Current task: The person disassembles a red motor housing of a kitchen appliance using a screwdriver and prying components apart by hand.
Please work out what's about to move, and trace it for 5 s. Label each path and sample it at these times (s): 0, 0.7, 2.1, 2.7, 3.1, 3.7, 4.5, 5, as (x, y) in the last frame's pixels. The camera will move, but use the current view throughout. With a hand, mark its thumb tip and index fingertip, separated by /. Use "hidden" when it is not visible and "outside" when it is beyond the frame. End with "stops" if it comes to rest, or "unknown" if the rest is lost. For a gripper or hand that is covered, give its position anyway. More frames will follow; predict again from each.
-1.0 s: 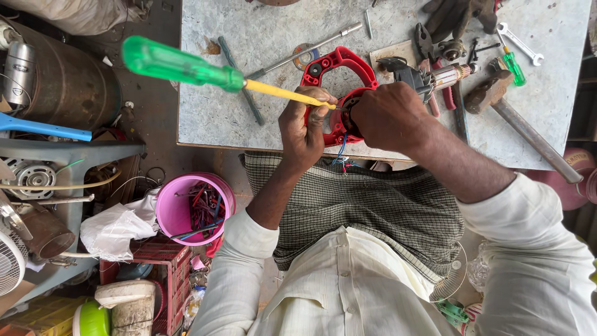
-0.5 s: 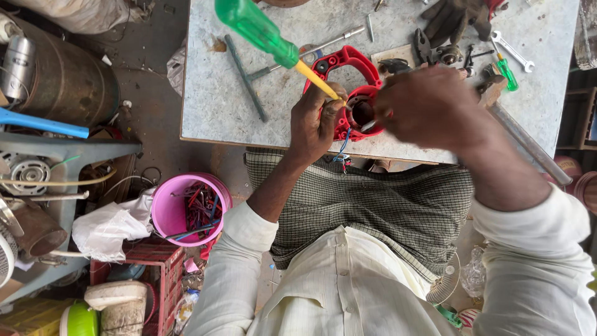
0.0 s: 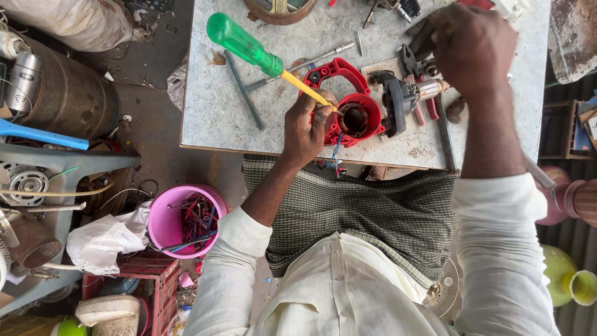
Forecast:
long screwdriver with green handle and yellow shaft: (283, 74) (422, 105) (420, 172) (418, 167) (417, 169) (413, 169) (444, 142) (438, 134)
red motor housing with handle: (343, 104) (353, 109) (325, 128) (324, 130) (324, 130) (323, 128) (322, 127) (319, 133)
left hand: (330, 104)/(331, 98) (331, 102)/(337, 90) (348, 164)/(330, 120) (349, 165)/(330, 125) (351, 164)/(330, 125) (348, 163)/(329, 122) (348, 162)/(326, 120) (345, 167)/(325, 129)
right hand: (444, 28)/(437, 27) (555, 109)/(575, 79) (433, 211)/(437, 192) (434, 206)/(437, 189) (432, 207)/(435, 189) (429, 207)/(433, 189) (446, 196)/(453, 180) (445, 184)/(453, 169)

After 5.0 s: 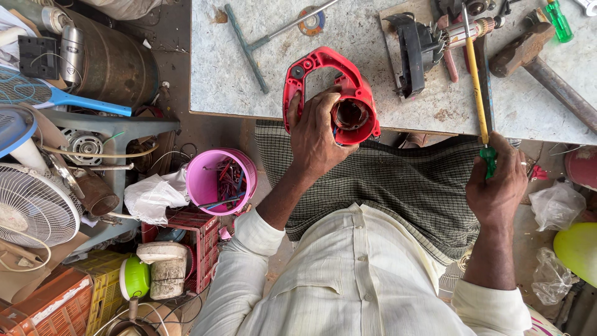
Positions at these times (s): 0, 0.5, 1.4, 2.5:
long screwdriver with green handle and yellow shaft: (479, 97) (479, 93) (509, 62) (501, 53)
red motor housing with handle: (332, 96) (329, 97) (312, 104) (358, 52)
left hand: (361, 135)/(336, 92) (367, 128)/(337, 87) (331, 138)/(280, 92) (315, 42)/(348, 25)
right hand: (481, 158)/(493, 140) (480, 154)/(491, 138) (489, 120)/(502, 99) (339, 73)/outside

